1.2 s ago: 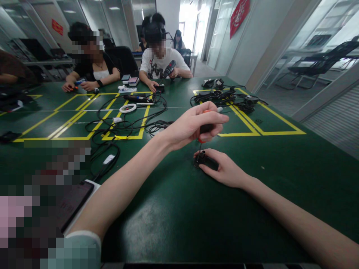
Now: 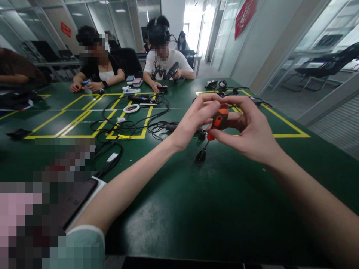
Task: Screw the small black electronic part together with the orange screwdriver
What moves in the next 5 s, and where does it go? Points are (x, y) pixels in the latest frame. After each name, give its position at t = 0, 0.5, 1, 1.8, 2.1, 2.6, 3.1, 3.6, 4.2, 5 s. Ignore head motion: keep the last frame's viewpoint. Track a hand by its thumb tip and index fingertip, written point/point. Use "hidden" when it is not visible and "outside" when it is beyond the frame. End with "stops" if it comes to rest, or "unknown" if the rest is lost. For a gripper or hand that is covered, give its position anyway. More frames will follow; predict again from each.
orange and black screwdriver: (215, 127) (216, 132) (224, 132) (222, 132) (227, 133) (228, 136) (228, 134) (231, 134) (229, 132) (226, 131)
left hand: (222, 103)/(221, 105) (192, 127)/(198, 129) (201, 169)/(204, 153) (202, 165)/(198, 159) (202, 166)/(199, 161) (202, 166)/(199, 160) (202, 166)/(199, 160) (199, 167)/(202, 159) (195, 163)/(205, 153) (203, 167)/(203, 156)
right hand: (207, 133)/(215, 107) (209, 130)/(209, 126) (224, 124)/(210, 131) (222, 119)/(216, 123) (235, 110)/(236, 118) (237, 107)/(232, 125) (251, 93)/(228, 126) (263, 91)/(233, 130) (258, 90)/(229, 130) (255, 94)/(226, 129)

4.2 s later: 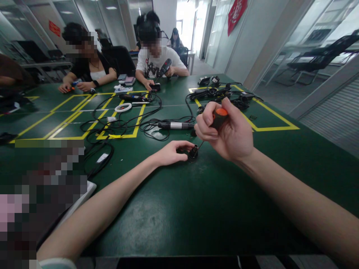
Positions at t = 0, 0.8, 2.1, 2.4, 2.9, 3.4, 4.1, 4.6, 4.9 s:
left hand: (187, 160)/(197, 149) (195, 163)/(195, 153) (184, 153)/(191, 153) (185, 157)/(193, 154) (185, 155)/(195, 155) (184, 155)/(194, 156) (193, 165)/(194, 153) (193, 164)/(196, 156) (193, 165)/(194, 153)
right hand: (235, 81)/(213, 124) (232, 85)/(209, 123) (228, 85)/(206, 117) (216, 94)/(207, 122) (220, 92)/(206, 121) (236, 82)/(209, 126) (235, 83)/(210, 126) (225, 87)/(208, 125) (222, 94)/(207, 120)

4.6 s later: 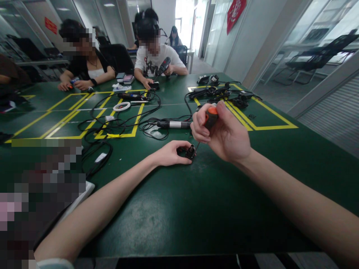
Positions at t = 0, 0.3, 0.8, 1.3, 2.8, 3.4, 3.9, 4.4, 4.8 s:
left hand: (192, 163)/(195, 155) (193, 164)/(194, 152) (193, 163)/(194, 156) (184, 155)/(192, 152) (194, 165)/(193, 153) (194, 165)/(194, 150) (194, 164)/(196, 156) (185, 154)/(195, 154) (184, 152)/(194, 153)
right hand: (225, 85)/(207, 124) (222, 92)/(206, 119) (226, 85)/(205, 119) (229, 81)/(203, 125) (224, 84)/(207, 123) (221, 89)/(203, 121) (217, 95)/(204, 118) (232, 88)/(200, 123) (231, 87)/(201, 125)

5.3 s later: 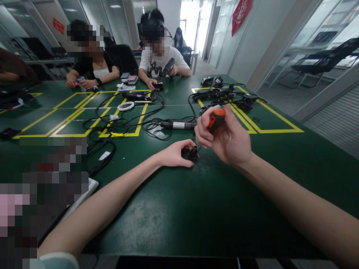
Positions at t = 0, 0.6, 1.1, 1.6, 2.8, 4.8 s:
orange and black screwdriver: (211, 126) (214, 129) (215, 127) (216, 128) (209, 133) (215, 135)
left hand: (193, 166)/(197, 153) (197, 165)/(195, 155) (196, 165)/(201, 155) (196, 165)/(199, 155) (196, 164)/(200, 155) (198, 165)/(184, 164)
right hand: (230, 92)/(208, 126) (237, 90)/(215, 132) (247, 88)/(214, 131) (245, 86)/(213, 132) (212, 112)/(207, 119) (214, 137)/(212, 146)

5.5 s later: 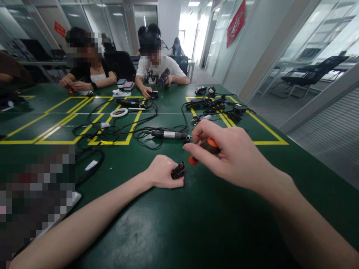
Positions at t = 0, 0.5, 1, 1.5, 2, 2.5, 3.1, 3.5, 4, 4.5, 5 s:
orange and black screwdriver: (199, 154) (198, 150) (195, 149) (188, 150) (190, 152) (183, 154) (192, 150) (198, 149) (193, 153) (191, 158) (192, 156)
left hand: (183, 178)/(171, 177) (184, 178)/(170, 177) (185, 178)/(170, 177) (187, 179)/(173, 176) (189, 177)/(174, 176) (191, 178)/(172, 177) (192, 178)/(173, 177) (191, 178)/(172, 178) (191, 178)/(174, 176) (193, 178)/(180, 171) (192, 177)/(179, 173)
right hand: (187, 146)/(196, 147) (189, 142)/(192, 145) (190, 144)/(185, 139) (183, 149)/(180, 145) (180, 148)/(174, 142) (182, 147)/(174, 150) (198, 127)/(198, 142) (205, 118)/(201, 145) (201, 125)/(196, 160) (196, 141)/(194, 152) (199, 135)/(195, 150)

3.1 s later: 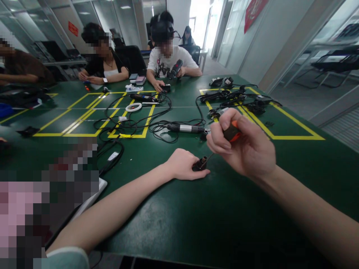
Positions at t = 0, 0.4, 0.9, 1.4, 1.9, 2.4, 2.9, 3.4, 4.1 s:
orange and black screwdriver: (224, 140) (231, 139) (228, 143) (225, 147) (226, 146) (227, 142) stops
left hand: (210, 172)/(190, 171) (209, 172)/(189, 171) (209, 171)/(190, 170) (211, 171)/(196, 165) (210, 171)/(196, 167) (210, 172)/(194, 166) (205, 174)/(199, 161) (194, 162)/(203, 162) (197, 159)/(202, 161)
right hand: (234, 114)/(229, 132) (243, 104)/(233, 135) (242, 111)/(230, 151) (235, 129)/(227, 142) (238, 122)/(227, 140) (243, 113)/(227, 137) (237, 108)/(221, 145) (236, 119)/(225, 141) (241, 117)/(223, 140)

